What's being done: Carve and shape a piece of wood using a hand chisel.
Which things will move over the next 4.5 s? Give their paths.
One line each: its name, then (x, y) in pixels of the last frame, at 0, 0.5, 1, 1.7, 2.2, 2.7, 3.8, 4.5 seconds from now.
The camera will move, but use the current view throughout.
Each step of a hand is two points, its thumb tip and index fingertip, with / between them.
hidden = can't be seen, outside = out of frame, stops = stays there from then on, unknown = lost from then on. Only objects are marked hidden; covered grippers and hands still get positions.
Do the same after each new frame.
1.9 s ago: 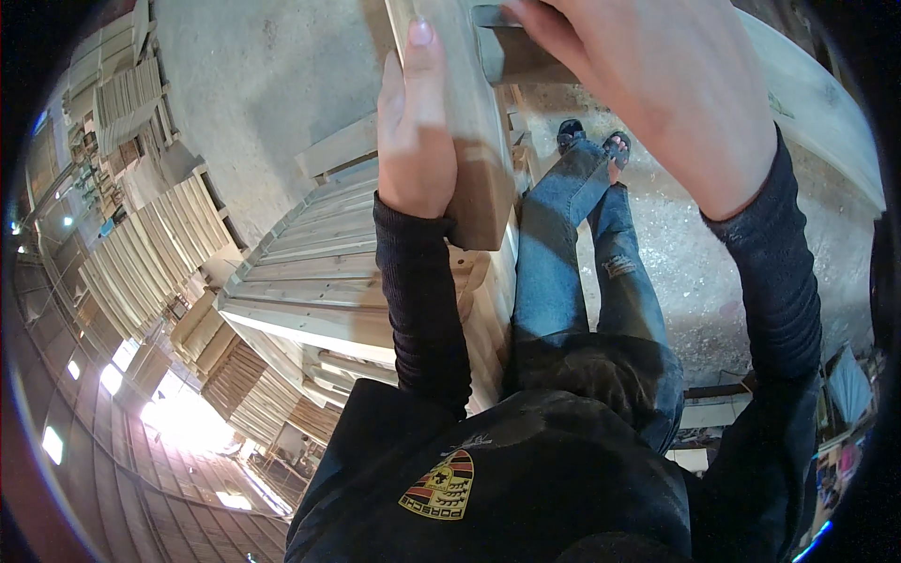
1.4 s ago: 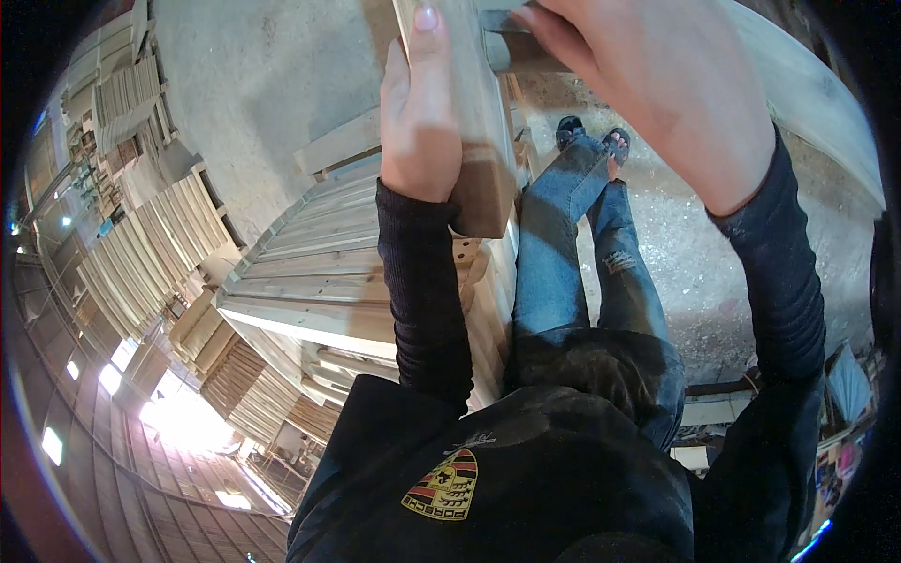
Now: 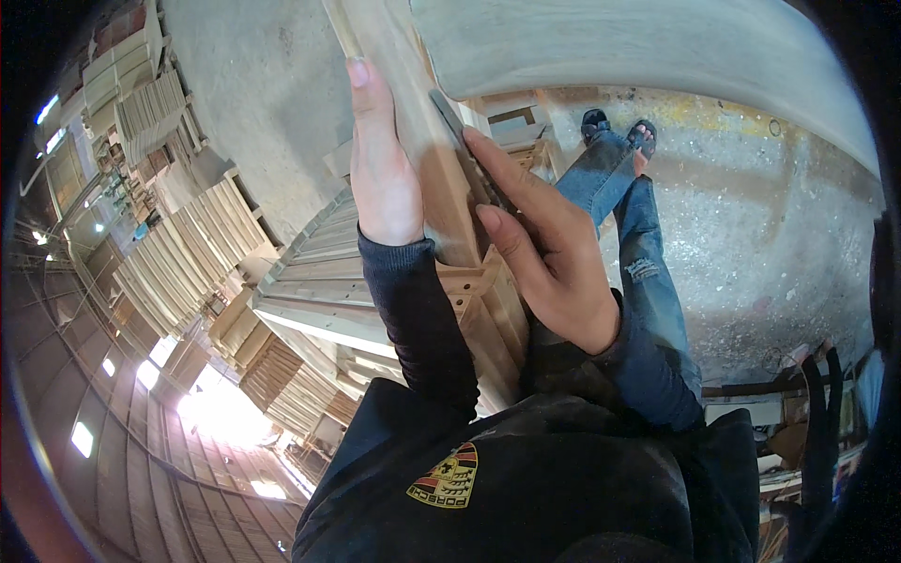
metal hand chisel: (473, 158) (467, 155) (459, 152) (468, 149) (457, 148) (456, 148) (462, 113) (449, 148)
left hand: (337, 69)/(396, 45) (329, 75)/(396, 52) (325, 71)/(389, 51) (326, 79)/(386, 48) (325, 75)/(389, 47) (329, 73)/(386, 46) (338, 71)/(416, 51) (334, 77)/(403, 56)
right hand: (490, 212)/(476, 140) (491, 207)/(470, 140) (488, 200)/(467, 140) (499, 204)/(476, 145) (481, 199)/(460, 135) (483, 206)/(462, 140) (490, 170)/(471, 106) (477, 208)/(459, 130)

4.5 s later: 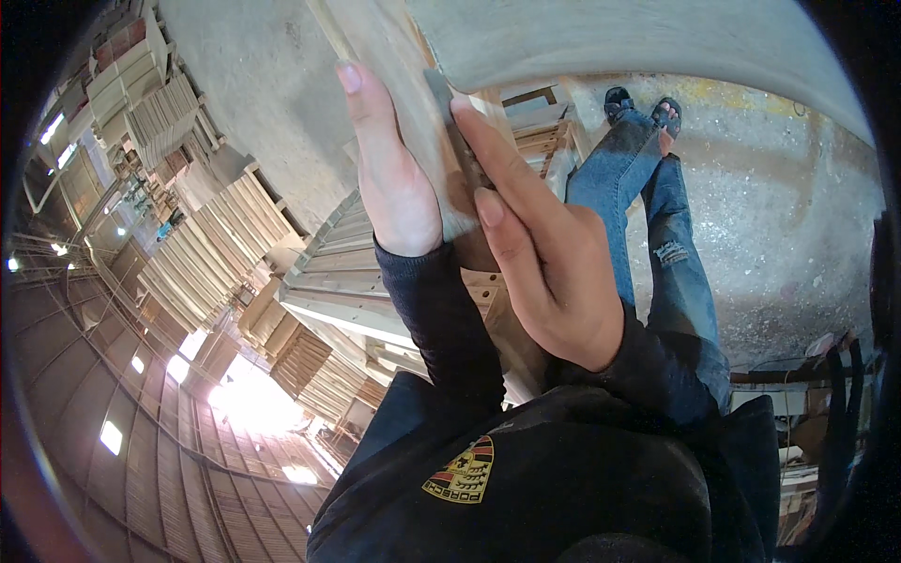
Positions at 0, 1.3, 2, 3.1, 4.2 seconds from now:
metal hand chisel: (462, 144) (453, 136) (463, 146) (455, 128) (445, 115)
left hand: (326, 78)/(406, 45) (316, 73)/(394, 35) (349, 66)/(402, 31) (334, 81)/(414, 42) (341, 70)/(408, 35)
right hand: (495, 208)/(471, 123) (468, 194)/(458, 113) (493, 211)/(471, 117) (489, 185)/(461, 107) (482, 180)/(452, 98)

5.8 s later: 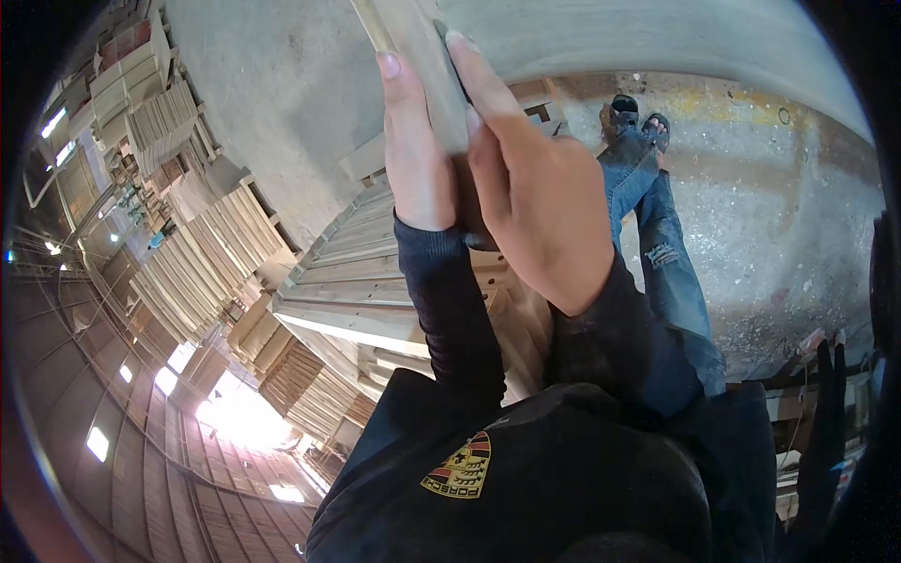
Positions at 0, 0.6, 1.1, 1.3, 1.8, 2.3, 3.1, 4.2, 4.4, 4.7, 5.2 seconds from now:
metal hand chisel: (462, 90) (467, 113) (460, 105) (597, 74) (502, 93) (497, 94) (553, 64) (485, 143) (481, 140) (473, 142) (468, 131)
left hand: (360, 67)/(440, 44) (358, 60)/(432, 44) (350, 67)/(421, 44) (380, 51)/(434, 33) (367, 53)/(436, 33) (365, 57)/(439, 38) (379, 51)/(446, 38) (351, 68)/(435, 52) (350, 64)/(433, 51) (350, 63)/(425, 49) (349, 66)/(420, 47)
right hand: (484, 140)/(465, 61) (487, 162)/(472, 85) (491, 167)/(465, 79) (572, 102)/(579, 31) (520, 119)/(510, 82) (527, 139)/(509, 76) (556, 89)/(543, 73) (492, 187)/(478, 117) (491, 183)/(478, 103) (480, 186)/(470, 107) (481, 176)/(466, 97)

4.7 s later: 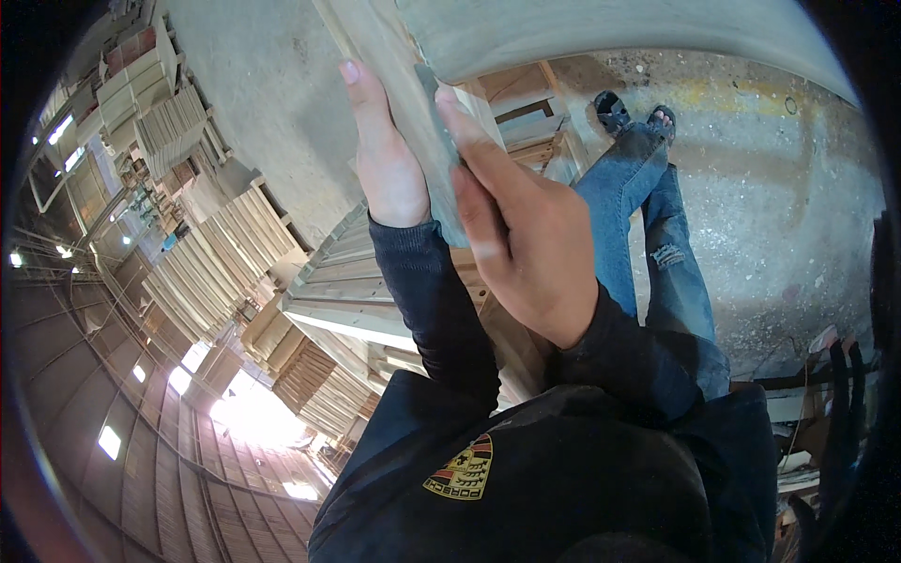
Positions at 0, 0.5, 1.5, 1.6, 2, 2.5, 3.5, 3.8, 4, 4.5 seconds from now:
metal hand chisel: (448, 134) (441, 122) (440, 125) (443, 131) (447, 131) (441, 129) (438, 126) (439, 117) (448, 93) (474, 117)
left hand: (323, 65)/(405, 44) (324, 67)/(401, 43) (327, 62)/(408, 43) (323, 67)/(405, 46) (319, 67)/(403, 44) (329, 64)/(396, 40) (324, 69)/(398, 49) (324, 73)/(399, 43) (336, 69)/(410, 45) (355, 57)/(418, 25)
right hand: (458, 178)/(443, 98) (457, 167)/(437, 88) (460, 170)/(440, 91) (464, 173)/(442, 95) (465, 179)/(446, 107) (473, 183)/(445, 105) (461, 174)/(436, 95) (469, 170)/(444, 92) (469, 144)/(453, 75) (493, 159)/(474, 97)

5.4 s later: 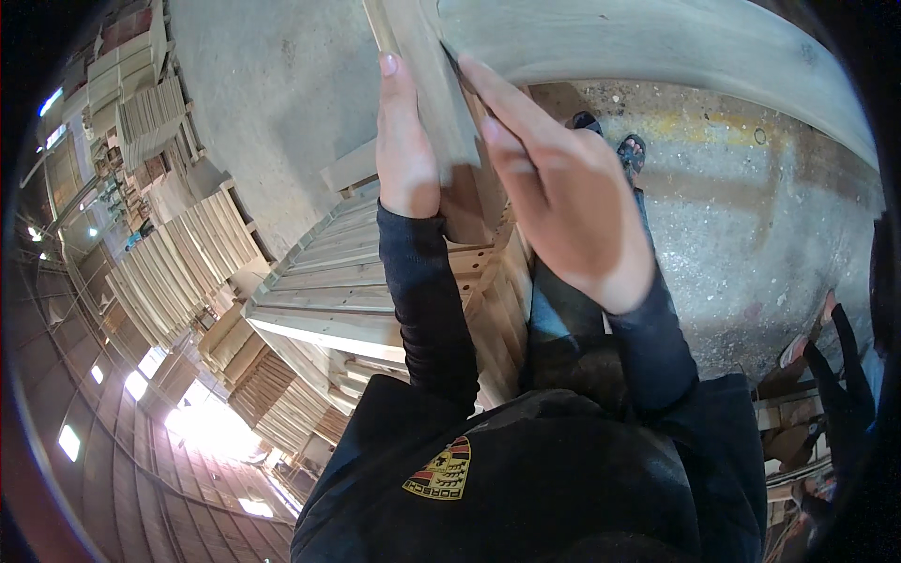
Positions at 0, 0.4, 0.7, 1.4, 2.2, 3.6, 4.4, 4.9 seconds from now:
metal hand chisel: (476, 101) (486, 62) (495, 27) (464, 30) (479, 41) (635, 74) (486, 164) (472, 144)
left hand: (371, 53)/(438, 36) (367, 58)/(420, 47) (371, 61)/(431, 60) (387, 47)/(434, 33) (399, 41)/(447, 38) (397, 43)/(452, 54) (379, 52)/(444, 38) (365, 57)/(435, 39)
right hand: (501, 132)/(477, 69) (608, 18)/(580, 0) (510, 3)/(554, 2) (483, 11)/(533, 19) (498, 32)/(550, 36) (648, 20)/outside (469, 137)/(478, 79) (457, 141)/(470, 83)

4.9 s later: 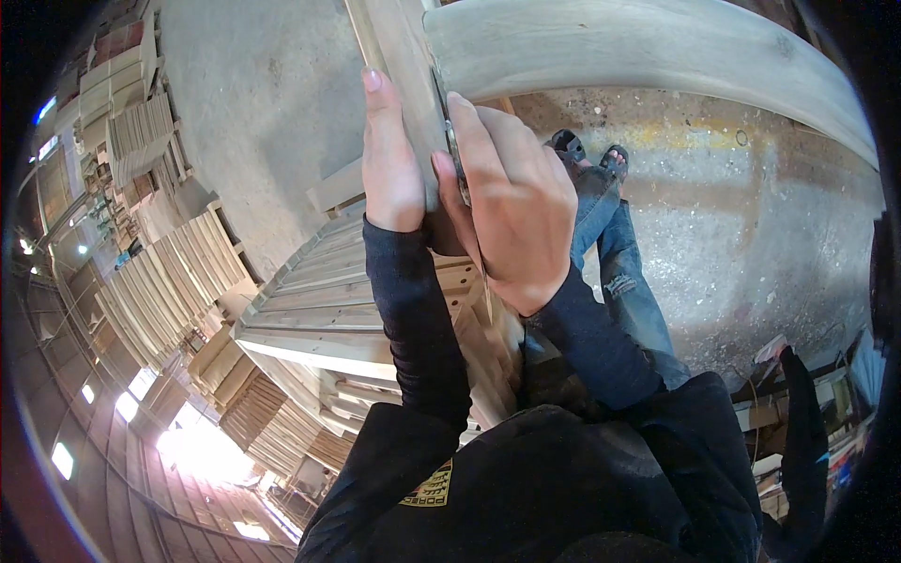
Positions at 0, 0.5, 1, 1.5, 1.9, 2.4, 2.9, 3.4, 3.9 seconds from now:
metal hand chisel: (458, 158) (446, 161) (455, 149) (448, 149) (462, 144) (452, 151) (482, 143) (428, 130) (458, 128)
left hand: (352, 73)/(420, 55) (349, 83)/(420, 71) (355, 74)/(431, 69) (345, 79)/(418, 67) (344, 82)/(420, 72) (345, 83)/(412, 73) (364, 78)/(408, 61) (346, 89)/(411, 72) (354, 79)/(405, 64)
right hand: (442, 155)/(454, 97) (436, 158)/(449, 103) (441, 154)/(479, 160) (439, 156)/(465, 147) (451, 149)/(478, 143) (442, 162)/(469, 148) (462, 144)/(483, 133) (407, 166)/(445, 140) (449, 152)/(484, 144)

